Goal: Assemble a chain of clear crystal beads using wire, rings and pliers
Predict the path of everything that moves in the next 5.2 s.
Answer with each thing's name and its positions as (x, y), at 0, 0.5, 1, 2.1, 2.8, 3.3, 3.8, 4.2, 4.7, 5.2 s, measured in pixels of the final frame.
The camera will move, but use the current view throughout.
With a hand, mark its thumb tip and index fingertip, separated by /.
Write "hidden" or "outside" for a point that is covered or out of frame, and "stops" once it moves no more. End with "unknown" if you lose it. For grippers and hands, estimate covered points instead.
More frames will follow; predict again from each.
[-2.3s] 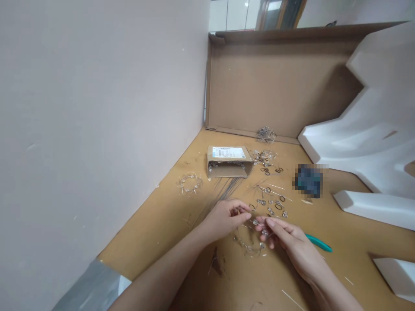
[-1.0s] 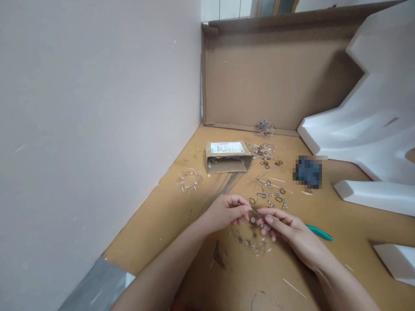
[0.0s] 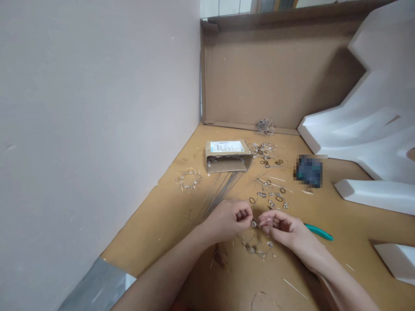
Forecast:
wire chain of clear crystal beads: (257, 239) (258, 240) (259, 239) (254, 227) (254, 237) (256, 236) (254, 236) (258, 235) (261, 236) (261, 237)
left hand: (249, 221)/(251, 224) (247, 222)/(250, 226) (254, 220)/(253, 223) (258, 208)/(254, 214) (257, 209)/(256, 218) (257, 217)/(253, 221) (254, 208)/(253, 216) (263, 220)/(254, 219) (262, 228)/(263, 224) (257, 228)/(258, 225)
right hand: (262, 227)/(260, 220) (262, 227)/(258, 221) (268, 217)/(261, 220) (264, 225)/(263, 221) (267, 221)/(264, 230) (265, 221)/(262, 224) (264, 227)/(264, 227) (267, 224)/(270, 229) (266, 227)/(268, 230) (270, 225)/(267, 223)

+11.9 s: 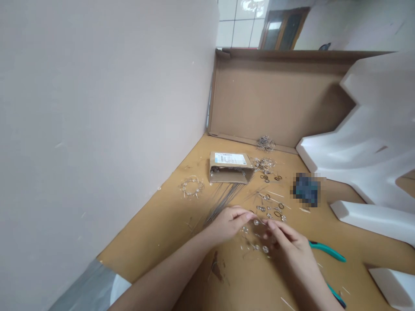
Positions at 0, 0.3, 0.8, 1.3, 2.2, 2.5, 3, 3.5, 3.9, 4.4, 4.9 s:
wire chain of clear crystal beads: (257, 237) (267, 236) (269, 237) (264, 240) (259, 234) (262, 233) (260, 239) (260, 247) (260, 247) (257, 241) (257, 249)
left hand: (252, 213)/(257, 218) (256, 232)/(251, 218) (256, 232)/(250, 210) (259, 235)/(259, 225) (257, 229)/(255, 221) (260, 240)/(260, 221) (253, 229)/(252, 226) (258, 227)/(256, 231) (257, 225)/(251, 228) (253, 221)/(251, 227) (256, 232)/(258, 234)
right hand: (268, 225)/(262, 222) (281, 224)/(274, 221) (282, 223)/(274, 228) (275, 227)/(268, 231) (272, 234)/(264, 222) (275, 231)/(267, 221) (273, 233)/(265, 224) (270, 229)/(260, 231) (270, 229)/(262, 232) (272, 230)/(266, 229) (260, 239)/(259, 236)

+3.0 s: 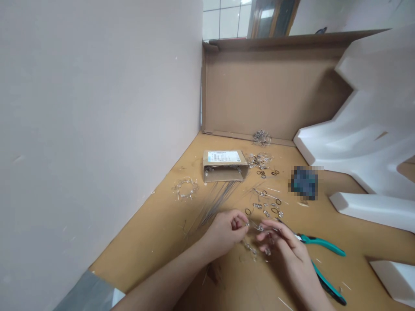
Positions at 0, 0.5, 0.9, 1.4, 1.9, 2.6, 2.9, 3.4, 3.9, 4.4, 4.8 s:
wire chain of clear crystal beads: (257, 239) (255, 248) (256, 249) (253, 243) (253, 251) (252, 253) (252, 251) (255, 251) (256, 249) (258, 246) (261, 246)
left hand: (249, 229)/(248, 226) (254, 228)/(252, 231) (252, 226)/(247, 229) (248, 222)/(246, 228) (251, 233)/(254, 234) (249, 236)/(251, 238) (249, 233)/(249, 237) (251, 230)/(251, 234) (252, 227)/(248, 229) (251, 230)/(249, 233) (253, 236)/(253, 239)
right hand: (270, 232)/(262, 224) (266, 229)/(256, 232) (266, 229)/(257, 232) (267, 230)/(261, 230) (256, 241)/(255, 236) (254, 241)/(253, 238) (257, 241)/(255, 237) (258, 238)/(256, 233) (264, 236)/(264, 240) (267, 240)/(266, 241) (265, 243)/(264, 241)

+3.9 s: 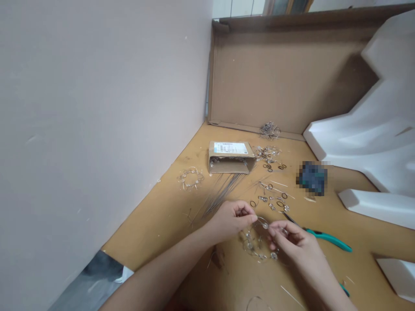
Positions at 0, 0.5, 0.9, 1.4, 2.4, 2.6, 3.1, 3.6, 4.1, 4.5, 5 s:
wire chain of clear crystal beads: (261, 240) (263, 237) (266, 238) (268, 238) (263, 240) (263, 241) (262, 242) (260, 240) (266, 232) (262, 224) (264, 229)
left hand: (258, 218)/(254, 221) (257, 221)/(255, 224) (259, 227)/(259, 231) (261, 226)/(260, 230) (261, 217)/(253, 219) (263, 217)/(254, 219) (262, 216)/(254, 218) (255, 224)/(256, 226) (260, 227)/(256, 230) (253, 215)/(251, 219) (255, 209)/(249, 213)
right hand: (269, 229)/(269, 232) (272, 232)/(271, 233) (270, 235)/(269, 233) (277, 235)/(276, 237) (275, 231)/(271, 228) (276, 230)/(270, 228) (275, 231)/(268, 230) (268, 232)/(266, 230) (269, 233)/(267, 231) (275, 228)/(273, 215) (281, 230)/(278, 220)

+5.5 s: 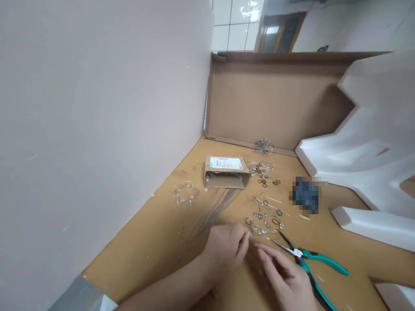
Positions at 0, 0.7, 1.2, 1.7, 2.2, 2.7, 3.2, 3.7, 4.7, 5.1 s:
wire chain of clear crystal beads: (257, 232) (253, 235) (256, 234) (260, 238) (260, 238) (260, 238) (258, 236) (256, 236) (258, 238) (263, 251)
left hand: (246, 235)/(246, 240) (261, 260)/(263, 251) (262, 257)/(262, 255) (261, 253)/(257, 253) (263, 257)/(257, 256) (264, 259)/(257, 258) (264, 260)/(256, 260) (266, 263)/(259, 264) (259, 249)/(255, 253) (261, 246)/(256, 246)
right hand: (262, 253)/(258, 252) (267, 242)/(266, 247) (266, 244)/(265, 245) (263, 245)/(261, 250) (263, 246)/(261, 249) (262, 246)/(259, 249) (260, 248)/(256, 246) (260, 251)/(256, 249) (261, 252)/(254, 248) (274, 253)/(268, 232)

